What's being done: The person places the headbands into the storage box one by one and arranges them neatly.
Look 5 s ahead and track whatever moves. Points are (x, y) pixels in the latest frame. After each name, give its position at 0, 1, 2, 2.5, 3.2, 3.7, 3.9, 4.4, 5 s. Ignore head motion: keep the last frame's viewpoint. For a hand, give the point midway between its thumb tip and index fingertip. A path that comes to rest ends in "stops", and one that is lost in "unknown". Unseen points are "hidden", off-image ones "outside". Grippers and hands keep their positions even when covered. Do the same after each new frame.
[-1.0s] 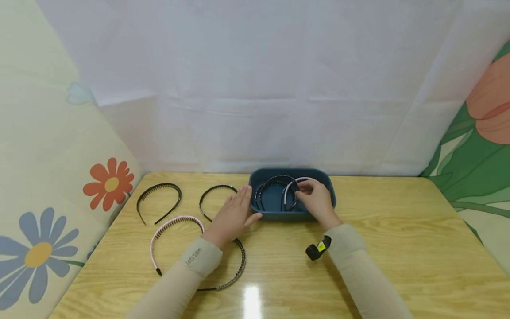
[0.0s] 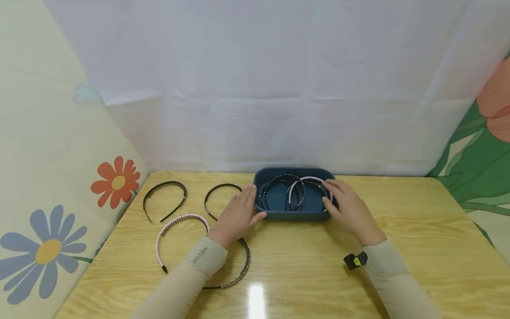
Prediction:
black studded toothed headband: (242, 240) (242, 240) (242, 240) (237, 237) (238, 235) (246, 223) (249, 220) (255, 216) (269, 201)
left hand: (245, 199) (244, 200) (216, 225) (212, 235) (215, 232) (220, 223) (223, 220) (228, 218) (234, 211)
right hand: (305, 190) (314, 195) unknown

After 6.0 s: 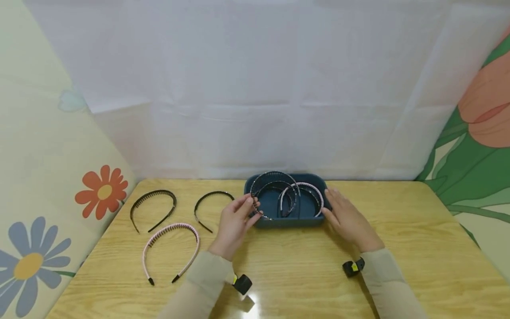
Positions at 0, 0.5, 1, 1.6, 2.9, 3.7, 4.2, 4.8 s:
black studded toothed headband: (274, 173) (289, 168) (297, 173) (302, 181) stops
left hand: (236, 195) (252, 190) (261, 191) (269, 195) (197, 206) (153, 224) (153, 229) (143, 230)

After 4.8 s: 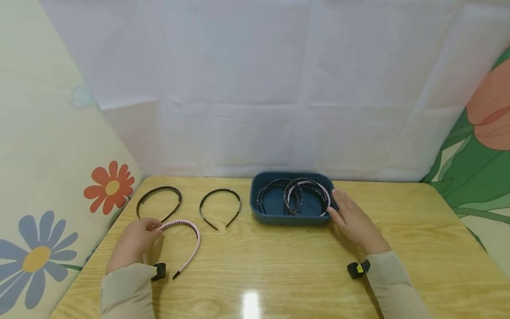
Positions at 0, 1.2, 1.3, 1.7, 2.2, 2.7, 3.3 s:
pink headband with black teeth: (175, 222) (179, 220) (181, 218) (186, 213) (200, 198) (215, 189) (231, 181)

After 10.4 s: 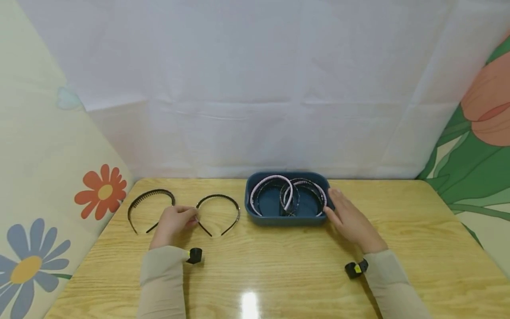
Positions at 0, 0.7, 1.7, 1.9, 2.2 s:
thin black headband: (218, 195) (216, 189) (218, 164) (226, 158) (234, 156)
left hand: (182, 210) (183, 202) (183, 184) (189, 181) (198, 180)

